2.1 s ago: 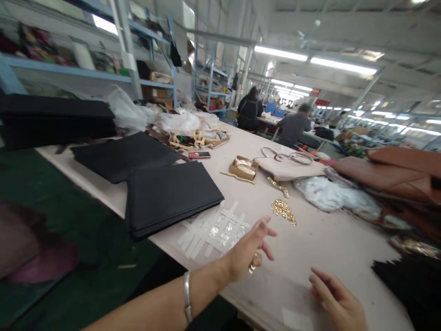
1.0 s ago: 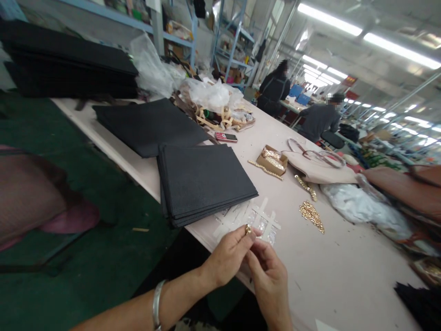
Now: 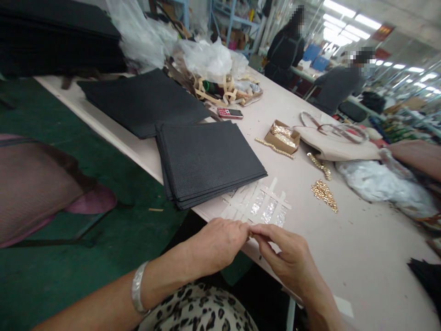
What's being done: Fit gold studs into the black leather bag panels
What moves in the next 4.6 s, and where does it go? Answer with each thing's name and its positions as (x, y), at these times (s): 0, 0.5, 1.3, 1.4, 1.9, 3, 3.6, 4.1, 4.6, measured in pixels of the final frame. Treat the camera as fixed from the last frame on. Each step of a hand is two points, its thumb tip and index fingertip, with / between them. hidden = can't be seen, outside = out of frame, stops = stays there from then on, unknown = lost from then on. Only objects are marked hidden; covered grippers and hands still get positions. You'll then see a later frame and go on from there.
black leather panel: (212, 158) (212, 158) (225, 183) (227, 185) (237, 197) (252, 225) (294, 232) (286, 226) (288, 230)
handful of gold studs: (249, 235) (246, 232) (188, 238) (181, 239) (182, 234) hidden hidden hidden hidden
left hand: (238, 238)/(245, 239) (238, 239)/(244, 241) (209, 229)/(214, 238) (207, 228)/(211, 237) (213, 229)/(211, 234) (240, 229)/(233, 249) (271, 248)/(286, 217) (258, 252)/(282, 238) (278, 268)/(284, 245)
right hand: (260, 240)/(248, 231) (250, 227)/(246, 225) (245, 194)/(239, 198) (256, 207)/(249, 212) (280, 234)/(274, 239) (250, 228)/(250, 230) (280, 213)/(281, 211) (337, 227)/(328, 219) (338, 210)/(332, 211)

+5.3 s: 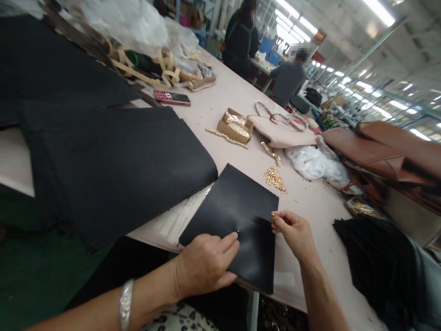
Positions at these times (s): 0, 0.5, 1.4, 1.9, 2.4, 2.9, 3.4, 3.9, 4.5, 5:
black leather panel: (238, 221) (235, 222) (231, 214) (230, 213) (237, 221) (295, 255) stops
black leather panel: (127, 165) (127, 165) (127, 165) (127, 165) (127, 165) (127, 165) (127, 165) (127, 165) (149, 181) (174, 231)
handful of gold studs: hidden hidden hidden hidden hidden hidden (226, 274) (172, 295) hidden hidden
gold stud cap: (274, 214) (275, 213) (242, 234) (242, 237) (235, 229) (266, 247) (329, 277) stops
left hand: (232, 275)/(237, 247) (233, 276)/(235, 250) (234, 278)/(236, 250) (232, 275)/(237, 249) (225, 261)/(236, 255) (244, 289)/(256, 272) (230, 281)/(238, 233) (176, 312)/(194, 240) (67, 272)/(116, 260) (149, 254)/(160, 257)
right hand: (274, 213)/(272, 215) (270, 218)/(270, 217) (238, 232)/(238, 235) (239, 229)/(243, 231) (272, 220)/(277, 213) (304, 247)/(299, 234) (271, 274)/(264, 256) (192, 290)/(185, 305) (129, 173)/(128, 179) (187, 226)/(184, 228)

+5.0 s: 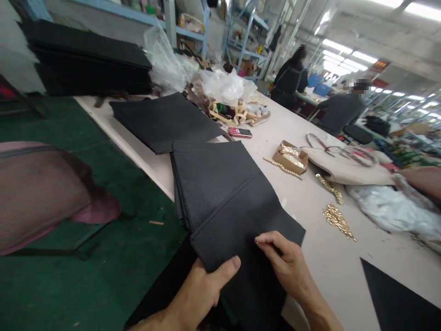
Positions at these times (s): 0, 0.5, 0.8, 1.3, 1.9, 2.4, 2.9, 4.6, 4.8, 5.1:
black leather panel: (247, 244) (254, 249) (255, 247) (255, 246) (298, 249) (298, 249) (302, 250) (307, 250) (389, 323) outside
gold stud: (257, 242) (256, 256) (257, 255) hidden hidden hidden (293, 260) hidden hidden hidden
gold stud cap: hidden hidden hidden hidden hidden hidden (327, 239) (298, 262) (369, 318) outside
left hand: (241, 257)/(238, 264) (241, 254)/(236, 279) (242, 254)/(237, 281) (246, 267)/(247, 268) (277, 285)/(297, 260) (272, 285)/(293, 268) (291, 307)/(297, 272) unknown
right hand: (259, 242)/(255, 243) (257, 255)/(256, 257) (256, 254)/(256, 256) (259, 249)/(266, 244) (342, 257)/(332, 249) (352, 236)/(343, 234) (329, 240)/(325, 240) (342, 279)/(343, 257) outside/(411, 303) outside

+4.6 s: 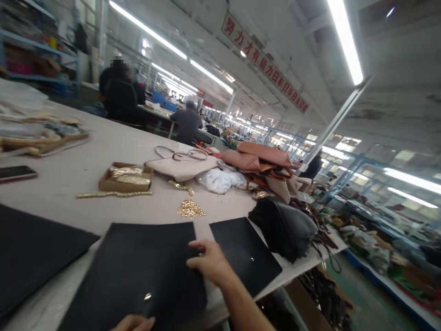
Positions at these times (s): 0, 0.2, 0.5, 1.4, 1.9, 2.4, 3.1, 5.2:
black leather panel: (141, 280) (194, 277) (251, 255) (248, 250) stops
black leather panel: (34, 253) (34, 253) (34, 253) (34, 253) (34, 253) (34, 253) outside (136, 290)
gold stud cap: (147, 297) (197, 281) (255, 259) hidden hidden hidden hidden (254, 257)
right hand: (187, 267)/(188, 247) (226, 249)/(221, 241) (251, 237)/(250, 232) outside outside outside outside (192, 221)/(190, 223)

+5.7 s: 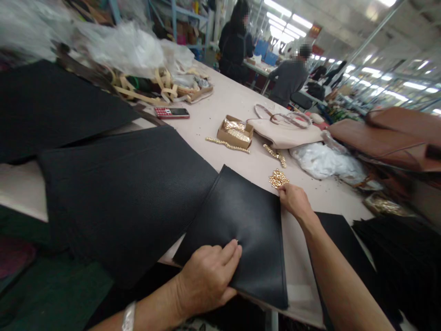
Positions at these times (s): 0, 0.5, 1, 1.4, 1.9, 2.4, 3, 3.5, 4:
black leather panel: (240, 234) (233, 229) (230, 229) (226, 220) (241, 233) (355, 280) (274, 246) stops
black leather panel: (131, 193) (131, 193) (131, 193) (131, 193) (131, 193) (131, 193) (131, 193) (164, 196) (172, 239)
handful of gold studs: hidden hidden hidden hidden hidden (223, 294) (133, 307) (31, 322) hidden
gold stud cap: hidden (238, 238) (238, 241) (238, 240) (238, 239) (362, 292) hidden hidden hidden
gold stud: hidden hidden hidden hidden hidden hidden hidden (161, 237) (151, 224)
left hand: (236, 285)/(241, 249) (238, 290)/(239, 258) (239, 292)/(239, 261) (232, 277)/(239, 257) (227, 277)/(246, 264) (224, 297)/(233, 249) outside/(207, 245) (86, 293)/(102, 281) (123, 330)/outside
right hand: (281, 192)/(277, 191) (240, 241)/(237, 244) (240, 241)/(240, 242) (236, 242)/(243, 235) (275, 239)/(274, 226) (372, 260)/(372, 250) outside (159, 240)/(168, 229) (147, 228)/(158, 217)

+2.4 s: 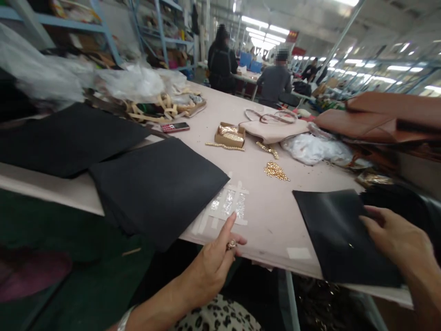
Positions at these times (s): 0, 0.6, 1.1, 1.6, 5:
black leather panel: (342, 235) (261, 200) stops
black leather panel: (162, 186) (162, 186) (167, 190) (175, 221) hidden
handful of gold studs: (232, 245) (170, 255) (110, 265) hidden hidden
gold stud: hidden hidden (182, 210) (173, 204) hidden
left hand: (233, 248)/(236, 215) (208, 279)/(216, 216) (140, 244)/(146, 243) (166, 269)/(160, 281) unknown
right hand: (354, 217)/(354, 210) (218, 258)/(193, 264) (182, 210)/(186, 205) (171, 206)/(177, 200) (291, 177)/(286, 177)

